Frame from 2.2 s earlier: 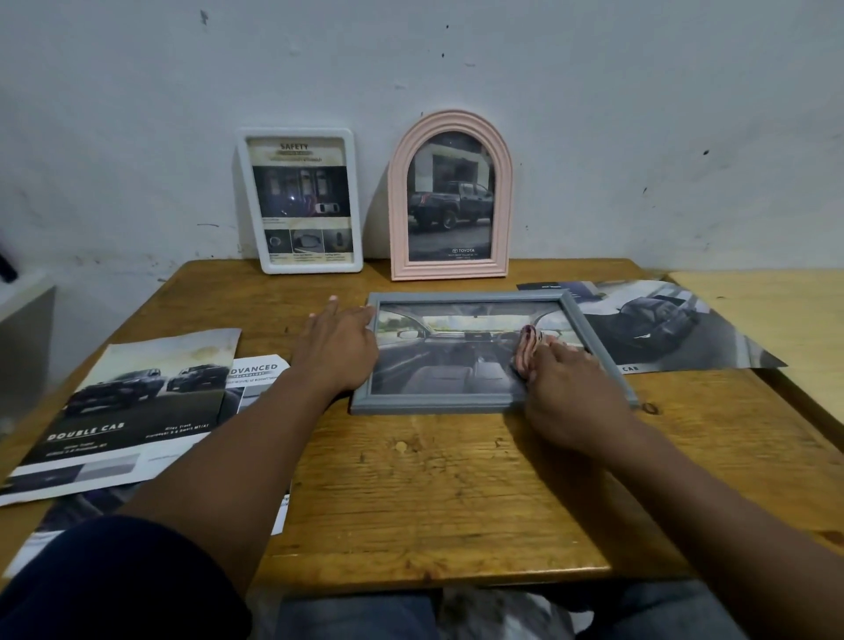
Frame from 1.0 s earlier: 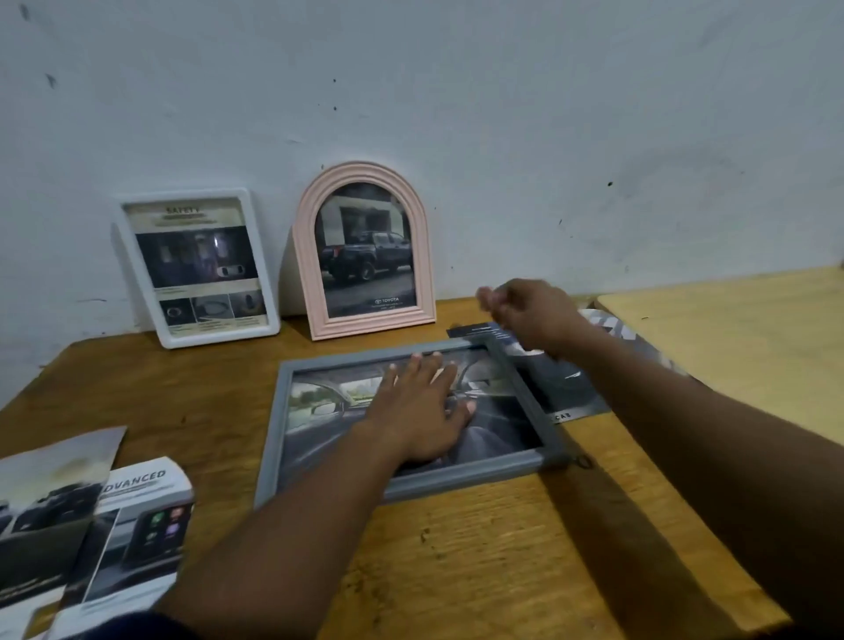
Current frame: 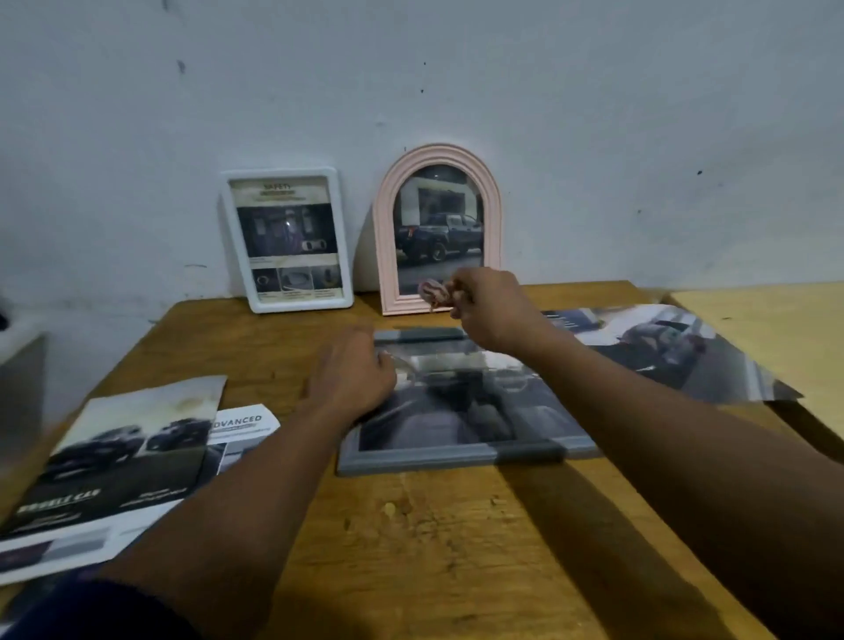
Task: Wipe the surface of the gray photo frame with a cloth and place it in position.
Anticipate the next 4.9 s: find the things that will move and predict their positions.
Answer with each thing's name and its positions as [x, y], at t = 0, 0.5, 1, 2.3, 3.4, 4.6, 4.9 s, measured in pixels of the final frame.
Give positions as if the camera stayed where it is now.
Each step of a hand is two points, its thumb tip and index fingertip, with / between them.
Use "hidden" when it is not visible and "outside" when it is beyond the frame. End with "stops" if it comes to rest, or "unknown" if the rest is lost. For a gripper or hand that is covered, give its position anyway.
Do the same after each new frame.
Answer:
gray photo frame: [464, 393] [462, 388] [474, 387] [471, 388] [436, 372] [621, 220] [609, 228]
red checked cloth: [437, 293] [464, 331] [394, 319] [553, 421] [646, 447] stops
left hand: [388, 354]/[381, 342] [365, 369]/[359, 340] [321, 336]/[335, 318] [367, 356]/[346, 334] [321, 329]/[316, 321] [548, 219]/[513, 171] [561, 228]/[515, 186]
right hand: [460, 302]/[450, 298] [484, 344]/[469, 334] [407, 334]/[394, 324] [606, 451]/[557, 417] [551, 362]/[563, 370] [718, 230]/[724, 220] [684, 245]/[694, 235]

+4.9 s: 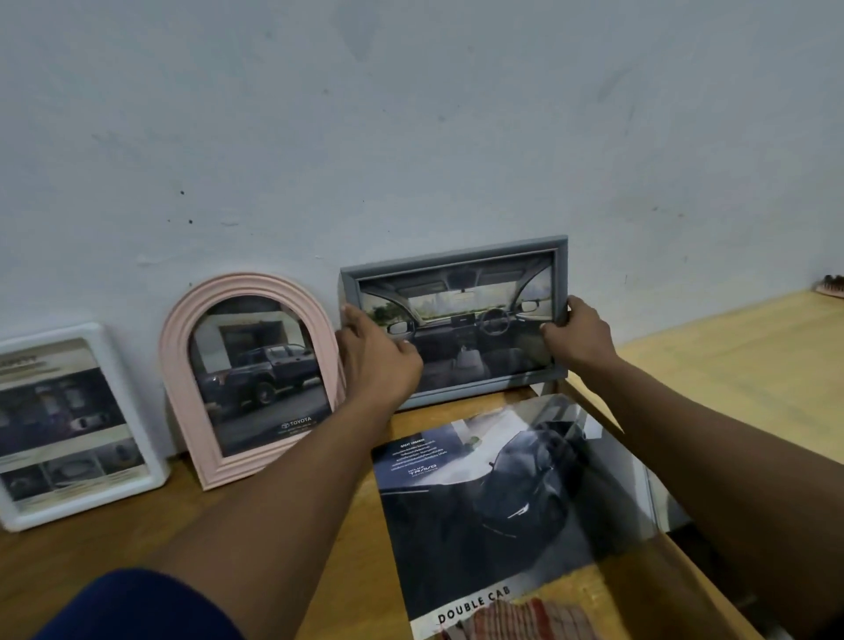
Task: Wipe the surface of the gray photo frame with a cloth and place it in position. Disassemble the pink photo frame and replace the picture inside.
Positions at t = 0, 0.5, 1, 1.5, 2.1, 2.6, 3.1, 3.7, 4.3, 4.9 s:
pink arched photo frame: [256, 376] [256, 376] [256, 376] [255, 374] [242, 465] [263, 568] outside outside outside outside
white-backed arched picture: [257, 375] [257, 375] [257, 375] [256, 372] [244, 459] [257, 557] hidden hidden hidden hidden
left hand: [404, 338]/[342, 299] [428, 359]/[369, 301] [375, 373]/[319, 301] [204, 395]/[172, 365] [153, 482]/[156, 466] [188, 567]/[204, 600] [4, 487]/[73, 515] [125, 630]/outside [142, 579]/[173, 567] [139, 572]/[169, 559]
right hand: [543, 329]/[552, 314] [526, 328]/[544, 312] [480, 321]/[489, 293] [309, 357]/[317, 344] [327, 413]/[322, 392] [263, 420]/[258, 427] [79, 537]/[95, 494] [275, 549]/[291, 510] [242, 528]/[254, 505] [229, 515]/[262, 509]

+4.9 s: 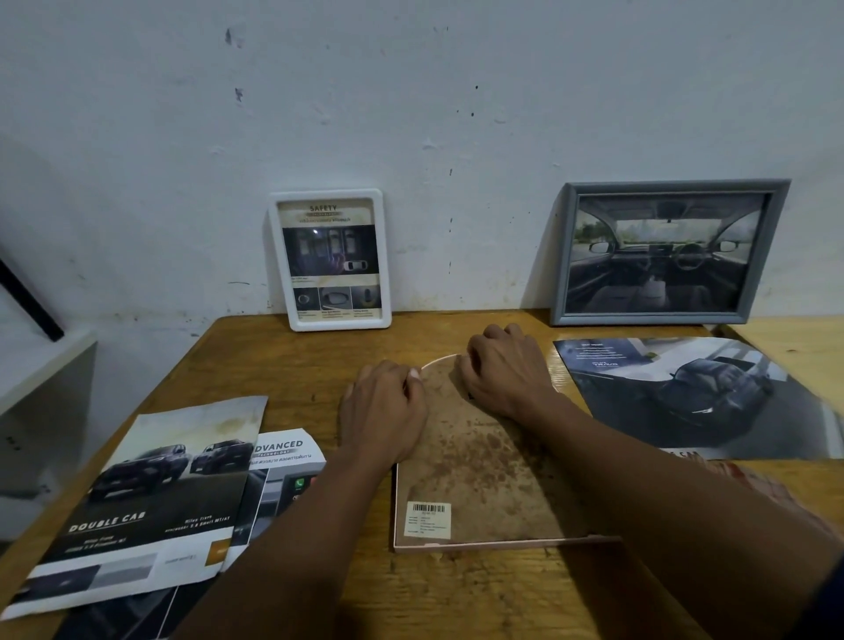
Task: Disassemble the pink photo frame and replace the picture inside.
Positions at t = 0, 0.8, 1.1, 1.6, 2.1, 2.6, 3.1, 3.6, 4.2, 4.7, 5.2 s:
pink arched photo frame: [498, 454] [500, 453] [500, 457] [497, 452] [493, 454] [457, 447] [429, 425] [429, 419] [409, 416] stops
brown arched backing board: [498, 453] [501, 451] [501, 453] [497, 443] [493, 440] [457, 430] [534, 358] [581, 400] stops
white-backed arched picture: hidden hidden hidden hidden hidden hidden [420, 424] [420, 424] [420, 424] [409, 418] [402, 409]
left hand: [410, 367]/[414, 370] [411, 367]/[413, 372] [413, 366]/[417, 372] [405, 353]/[415, 385] [406, 348]/[400, 360] [395, 346]/[375, 378] [381, 378]/[365, 348] [378, 377]/[364, 352] [364, 372]/[354, 360] stops
right hand: [463, 351]/[474, 358] [456, 355]/[471, 355] [458, 346]/[479, 350] [454, 322]/[479, 331] [480, 331]/[481, 327] [537, 395]/[523, 355] [610, 323]/[591, 303] [616, 369]/[634, 348] [515, 440]/[514, 398] [453, 392]/[468, 363] [429, 369]/[452, 345]

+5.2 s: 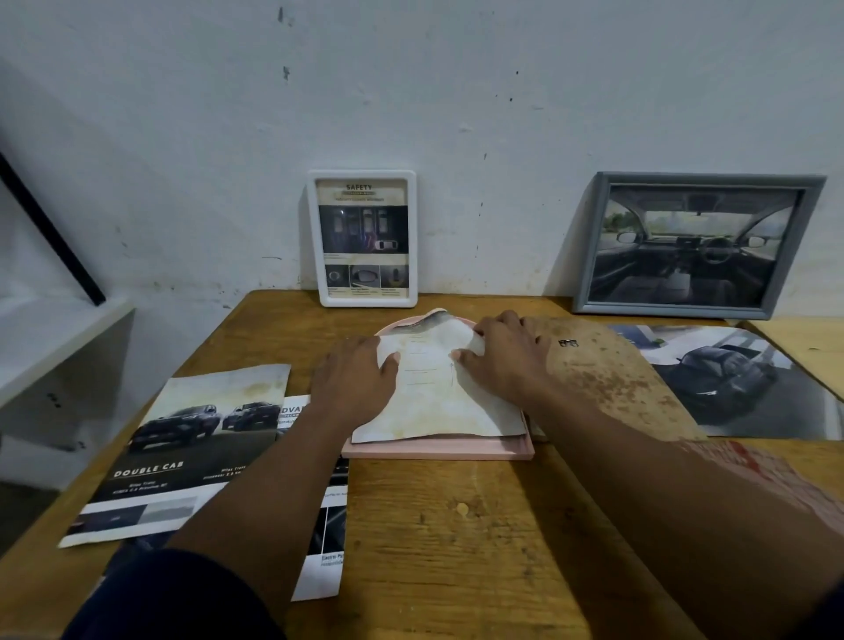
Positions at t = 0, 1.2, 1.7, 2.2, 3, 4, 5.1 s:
pink arched photo frame: [435, 387] [435, 387] [435, 387] [439, 385] [453, 402] [447, 411] [447, 411]
white-backed arched picture: [433, 379] [769, 380] [759, 377] [751, 388] stops
arched "Advanced" dashboard picture: [319, 508] [319, 508] [319, 508] [319, 508] [319, 508] [276, 499] [449, 409]
"Double Cab" brochure with two trucks: [187, 446] [187, 446] [187, 446] [187, 446] [187, 446] [181, 451] [223, 425]
left hand: [396, 351]/[379, 337] [699, 371]/[672, 351] [685, 369]/[669, 341] [408, 356]/[394, 326] [403, 374]/[388, 356] [234, 418]/[231, 398] [367, 385]/[358, 366]
right hand: [456, 346]/[477, 325] [788, 373]/[789, 351] [719, 362]/[711, 341] [475, 360]/[479, 343] [497, 363]/[502, 350] [309, 417]/[323, 409] [474, 338]/[483, 325]

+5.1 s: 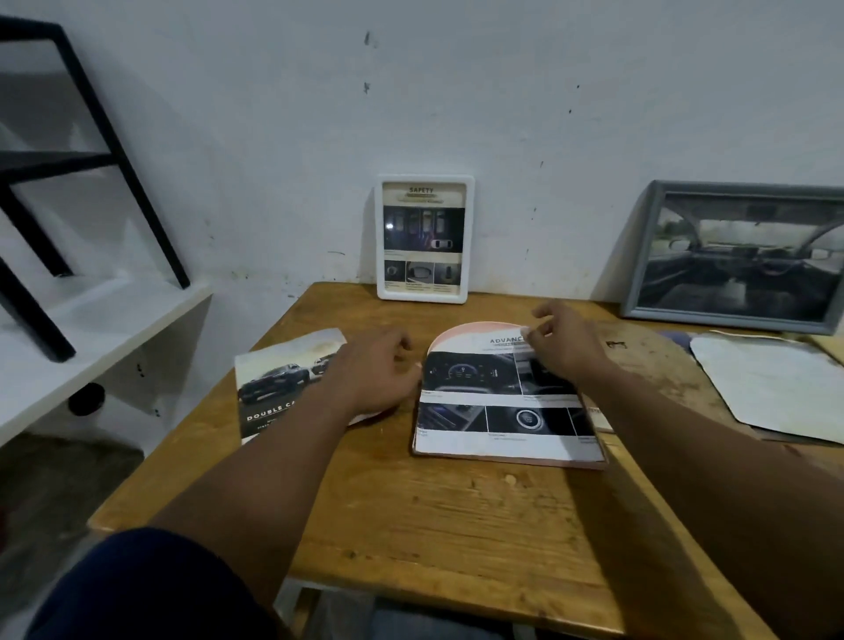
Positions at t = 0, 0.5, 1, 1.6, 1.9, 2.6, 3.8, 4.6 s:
brown arched backing board: [653, 377] [653, 377] [653, 377] [640, 380] [635, 379] [690, 311] [490, 386] [494, 389]
left hand: [423, 366]/[415, 350] [449, 357]/[441, 337] [439, 358]/[438, 339] [585, 367]/[576, 334] [586, 373]/[573, 348] [589, 319]/[575, 308] [430, 363]/[431, 344] [470, 356]/[461, 336]
right hand: [523, 332]/[532, 321] [502, 363]/[508, 351] [512, 365]/[518, 355] [652, 375]/[684, 369] [645, 368]/[686, 352] [747, 288]/[754, 274] [508, 388]/[525, 374] [499, 350]/[509, 343]

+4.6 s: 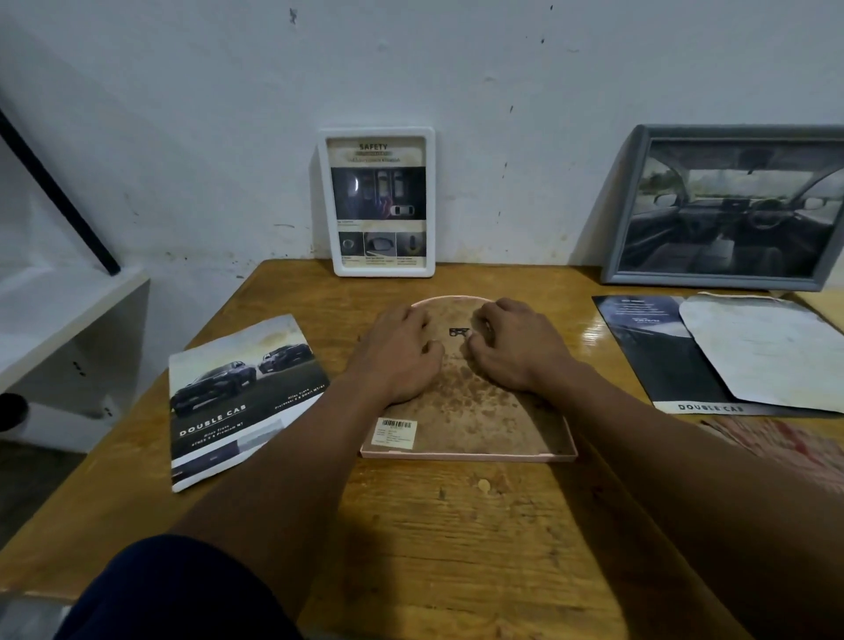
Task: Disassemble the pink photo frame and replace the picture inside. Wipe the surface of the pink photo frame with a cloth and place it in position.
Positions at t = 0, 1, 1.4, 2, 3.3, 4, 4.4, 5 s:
red checked cloth: [781, 449] [781, 449] [781, 449] [781, 449] [795, 489] [718, 406] [479, 335] [541, 337]
pink arched photo frame: [464, 377] [464, 377] [462, 378] [556, 311] [508, 376] [524, 379] stops
left hand: [437, 339]/[427, 315] [444, 344]/[427, 316] [438, 349]/[412, 338] [537, 201]/[547, 261] [689, 421]/[652, 373] [497, 340]/[497, 305] [439, 350]/[450, 323] [446, 349]/[446, 321]
right hand: [469, 331]/[481, 321] [463, 353]/[485, 335] [493, 353]/[529, 333] [605, 171]/[594, 153] [742, 431]/[729, 405] [673, 341]/[644, 356] [506, 347]/[475, 340] [507, 372]/[530, 357]

